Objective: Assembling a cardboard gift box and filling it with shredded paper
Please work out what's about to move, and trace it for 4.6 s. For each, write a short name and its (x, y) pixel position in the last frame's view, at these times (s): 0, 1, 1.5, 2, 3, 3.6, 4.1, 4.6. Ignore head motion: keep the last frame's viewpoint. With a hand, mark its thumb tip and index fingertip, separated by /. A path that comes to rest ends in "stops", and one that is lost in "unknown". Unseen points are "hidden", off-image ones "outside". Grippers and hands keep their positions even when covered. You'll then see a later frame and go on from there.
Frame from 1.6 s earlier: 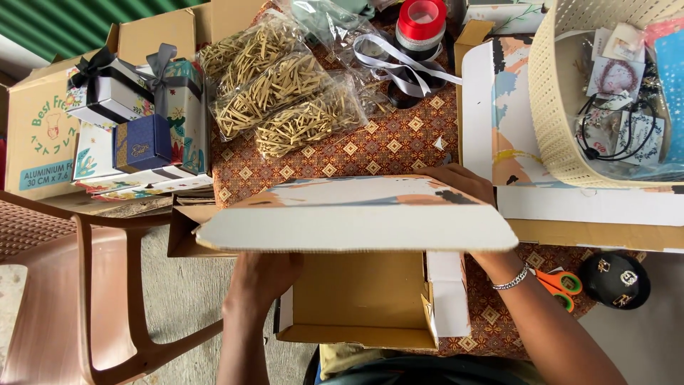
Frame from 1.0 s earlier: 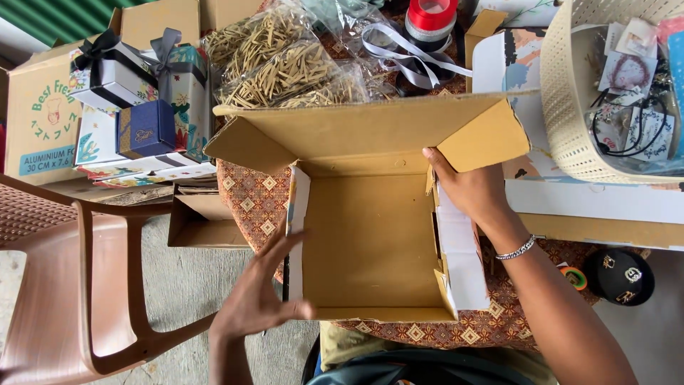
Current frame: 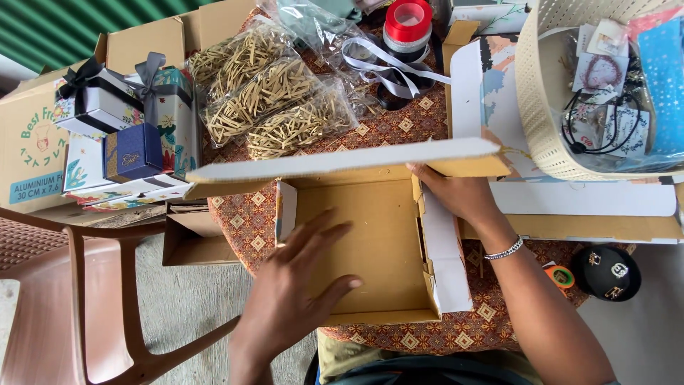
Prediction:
cardboard mailer gift box: (358, 219) (348, 182) stops
left hand: (362, 281)/(348, 223) (400, 204)/(414, 156) (402, 213)/(419, 170) (402, 215)/(417, 177) (402, 224)/(414, 172) stops
right hand: (416, 170)/(424, 171) (421, 176)/(417, 157) (421, 179)/(413, 160) (418, 193)/(421, 166) (456, 223)/(444, 187) (434, 228)/(442, 183) (419, 237)/(426, 202) (444, 264)/(450, 237)

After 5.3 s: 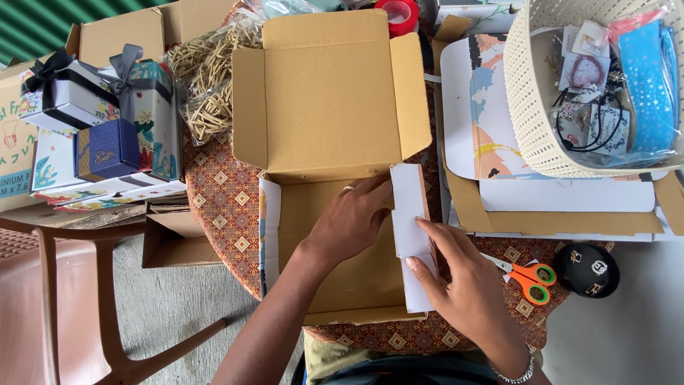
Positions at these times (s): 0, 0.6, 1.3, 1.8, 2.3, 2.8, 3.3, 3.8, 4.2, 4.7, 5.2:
cardboard mailer gift box: (335, 178) (332, 178) (333, 178) (335, 177) (334, 177) (333, 177) (333, 177) (332, 181) (338, 180) (335, 186) (351, 187)
left hand: (381, 211)/(397, 191) (343, 209)/(380, 192) (403, 209)/(402, 202) (380, 221)/(395, 217) (386, 232)/(410, 206) (381, 229)/(409, 190) (384, 232)/(412, 191) (390, 213)/(404, 188) (302, 191)/(312, 180) (266, 208)/(253, 182) (295, 197)/(290, 209)
right hand: (412, 260)/(420, 222) (402, 262)/(407, 222) (399, 258)/(410, 213) (405, 250)/(412, 206) (410, 251)/(415, 205) (411, 251)/(412, 207) (414, 251)/(411, 204) (410, 253)/(413, 204) (410, 248)/(418, 198) (419, 253)/(419, 198) (437, 260)/(443, 208)

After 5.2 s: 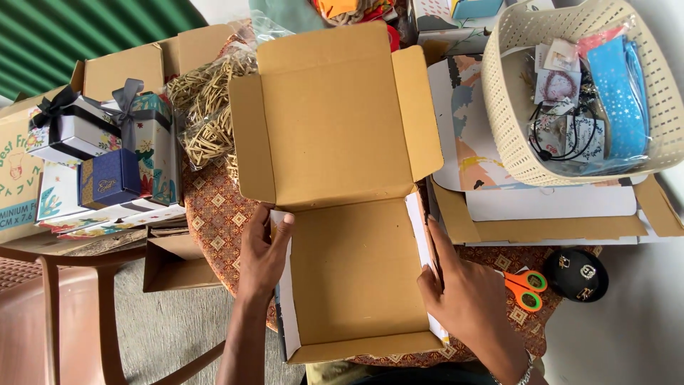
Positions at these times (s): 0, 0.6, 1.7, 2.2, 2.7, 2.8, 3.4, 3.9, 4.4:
cardboard mailer gift box: (344, 203) (345, 204) (368, 200) stops
clear plastic bag: (231, 168) (231, 168) (231, 168) (231, 168) (231, 168) (231, 168) (231, 168) (247, 160) (246, 175)
bunch of shredded brown paper: (231, 168) (231, 168) (231, 168) (231, 168) (231, 168) (231, 168) (231, 168) (247, 160) (246, 175)
left hand: (290, 215)/(285, 226) (268, 212)/(276, 227) (306, 186)/(312, 202) (306, 189)/(294, 170) (307, 194)/(296, 172) (308, 193)/(296, 171) (236, 176)/(238, 165) (274, 184)/(246, 148) (275, 189)/(246, 164)
right hand: (429, 271)/(433, 220) (418, 270)/(437, 215) (431, 193)/(436, 201) (431, 196)/(458, 162) (441, 198)/(460, 158) (439, 197)/(460, 158) stops

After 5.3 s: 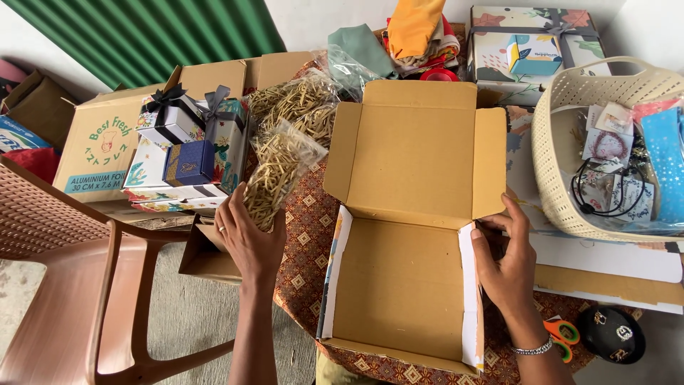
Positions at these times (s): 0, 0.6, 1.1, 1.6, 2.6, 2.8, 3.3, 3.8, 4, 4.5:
clear plastic bag: (278, 173) (372, 191) (411, 233) (407, 259) (388, 255) (392, 248) (389, 256) (380, 254) (364, 251) (349, 240)
bunch of shredded brown paper: (271, 180) (363, 199) (397, 238) (398, 261) (372, 256) (377, 250) (372, 259) (363, 254) (349, 251) (338, 238)
left hand: (281, 207)/(242, 185) (361, 237)/(325, 197) (382, 269)/(374, 222) (376, 285)/(379, 255) (342, 276)/(333, 237) (343, 275)/(336, 237) (345, 274)/(335, 250) (339, 268)/(324, 241) (343, 266)/(275, 231) (346, 277)/(333, 255)
right hand: (477, 233)/(504, 196) (469, 222)/(483, 186) (496, 236)/(493, 210) (445, 253)/(466, 248) (464, 257)/(484, 250) (465, 270)/(478, 271) (447, 261)/(455, 232) (436, 276)/(432, 257) (435, 281)/(430, 261) (427, 288)/(418, 254)

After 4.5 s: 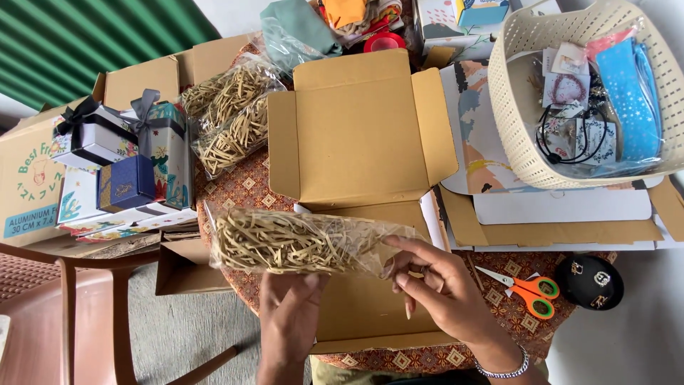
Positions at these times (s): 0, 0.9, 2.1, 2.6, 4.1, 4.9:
clear plastic bag: (308, 242) (330, 247) (329, 266) (305, 267) (209, 282) (348, 263)
bunch of shredded brown paper: (295, 242) (320, 246) (322, 266) (318, 270) (360, 287) (377, 287)
left hand: (311, 281)/(295, 259) (351, 264)/(340, 251) (328, 270)/(318, 236) (259, 270)/(295, 240) (150, 276)/(163, 262) (303, 265)/(333, 223)
right hand: (397, 278)/(383, 242) (390, 282)/(382, 267) (382, 304)/(385, 303) (382, 295)/(382, 293) (399, 303)/(406, 282) (409, 287)/(402, 263)

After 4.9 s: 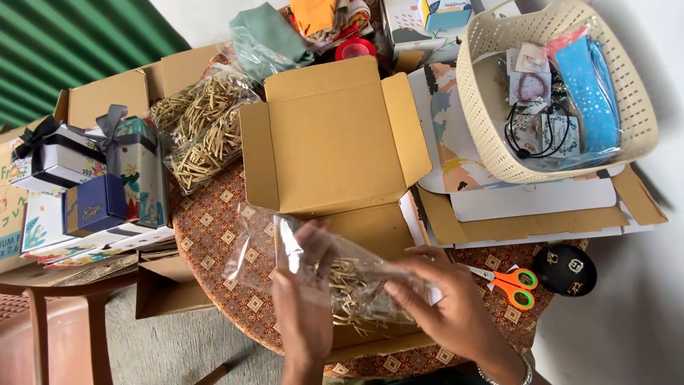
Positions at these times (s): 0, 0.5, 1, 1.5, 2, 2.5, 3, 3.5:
clear plastic bag: (326, 269) (560, 100) (532, 89) stops
cream plastic basket of accessories: (556, 94) (556, 94) (556, 94) (556, 94) (556, 94) (563, 72) outside outside
left hand: (280, 276)/(310, 230) (398, 290)/(388, 265) (396, 287)/(385, 266) (397, 290)/(384, 270) (405, 301)/(390, 269) (404, 301)/(390, 268) (400, 302)/(388, 269) (405, 294)/(388, 266)
right hand: (390, 289)/(382, 265) (591, 126)/(610, 99) (536, 119)/(535, 111) (596, 133)/(603, 101) (547, 186)/(569, 170) (561, 153)/(575, 141) (571, 67)/(588, 42) (540, 31)/(546, 5)

